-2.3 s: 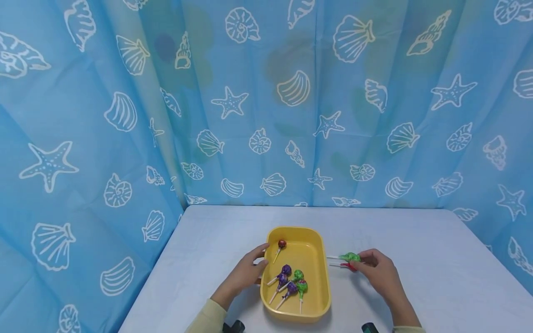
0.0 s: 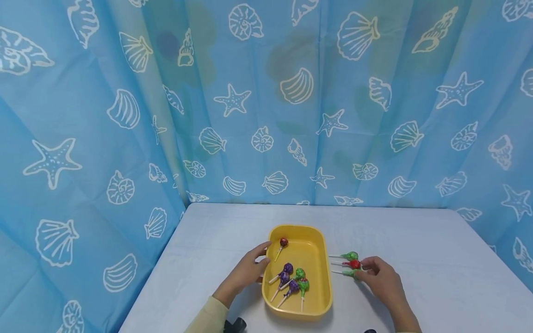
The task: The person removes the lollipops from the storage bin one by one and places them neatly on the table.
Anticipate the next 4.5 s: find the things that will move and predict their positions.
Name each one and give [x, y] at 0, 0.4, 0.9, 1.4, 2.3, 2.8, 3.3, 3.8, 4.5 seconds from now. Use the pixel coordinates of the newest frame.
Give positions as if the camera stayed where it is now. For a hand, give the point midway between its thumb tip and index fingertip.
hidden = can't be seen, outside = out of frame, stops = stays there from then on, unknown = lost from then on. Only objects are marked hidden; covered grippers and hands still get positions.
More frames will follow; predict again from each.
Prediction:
right hand: [358, 264] [348, 251] [327, 239] [313, 231] [296, 232] [291, 234] [289, 239] stops

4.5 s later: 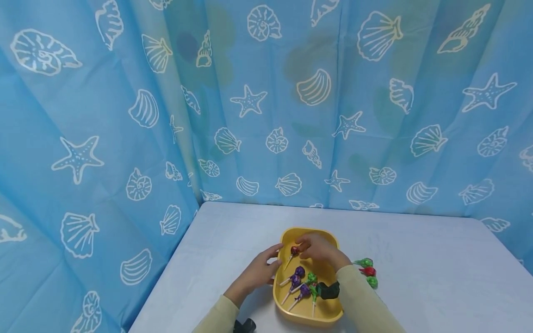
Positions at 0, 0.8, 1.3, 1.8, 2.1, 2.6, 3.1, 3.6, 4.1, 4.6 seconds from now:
dark red lollipop with yellow stick: [294, 252] [295, 253] [295, 254] [297, 248] [302, 244] [307, 239] [318, 239] [331, 243] [339, 247] [350, 252]
right hand: [301, 246] [297, 252] [297, 253] [300, 247] [304, 242] [310, 237] [320, 237] [332, 241] [339, 245] [349, 249]

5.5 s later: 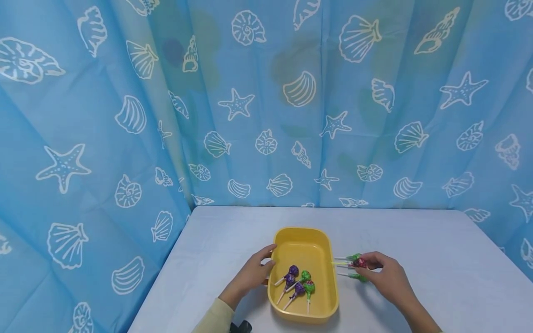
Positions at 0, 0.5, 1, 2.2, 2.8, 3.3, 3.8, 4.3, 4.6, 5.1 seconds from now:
dark red lollipop with yellow stick: [360, 264] [365, 274] [366, 283] stops
right hand: [358, 260] [363, 273] [366, 282] [369, 283] [348, 265] [324, 256] [309, 250] [300, 252] [297, 257] [297, 264]

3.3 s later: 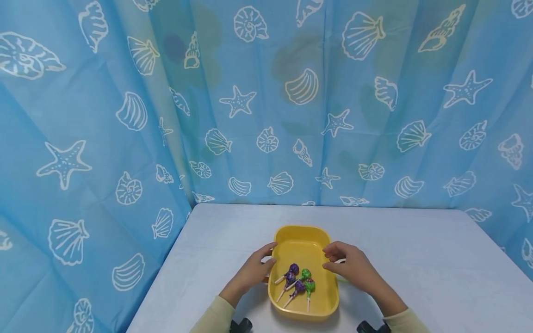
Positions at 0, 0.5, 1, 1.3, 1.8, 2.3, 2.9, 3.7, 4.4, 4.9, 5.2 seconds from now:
purple lollipop: [293, 270] [293, 270] [293, 270] [293, 270] [293, 269] [292, 269] [290, 265] [299, 250] [311, 248] [331, 254] [339, 260]
right hand: [324, 255] [309, 248] [301, 251] [297, 255] [297, 263] [297, 264] [295, 260] [303, 248] [314, 247] [333, 251] [340, 256]

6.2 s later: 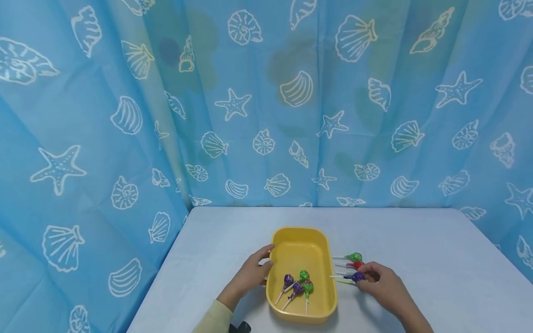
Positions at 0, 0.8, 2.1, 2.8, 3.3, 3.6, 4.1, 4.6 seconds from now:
purple lollipop: [357, 277] [366, 289] [366, 294] stops
right hand: [357, 274] [367, 287] [369, 289] [346, 264] [321, 256] [310, 257] [302, 262] [303, 264]

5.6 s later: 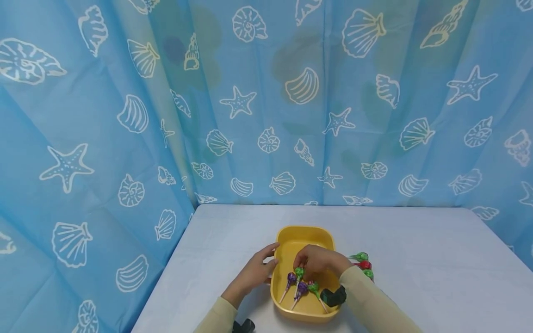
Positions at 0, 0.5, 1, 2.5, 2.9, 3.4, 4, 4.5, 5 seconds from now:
green lollipop: [299, 272] [299, 265] [303, 257] [366, 241] [385, 248] [398, 260] [396, 265] [396, 265] [390, 267]
right hand: [303, 270] [303, 264] [305, 255] [364, 239] [385, 245] [397, 256] [397, 262] [397, 263] [392, 253]

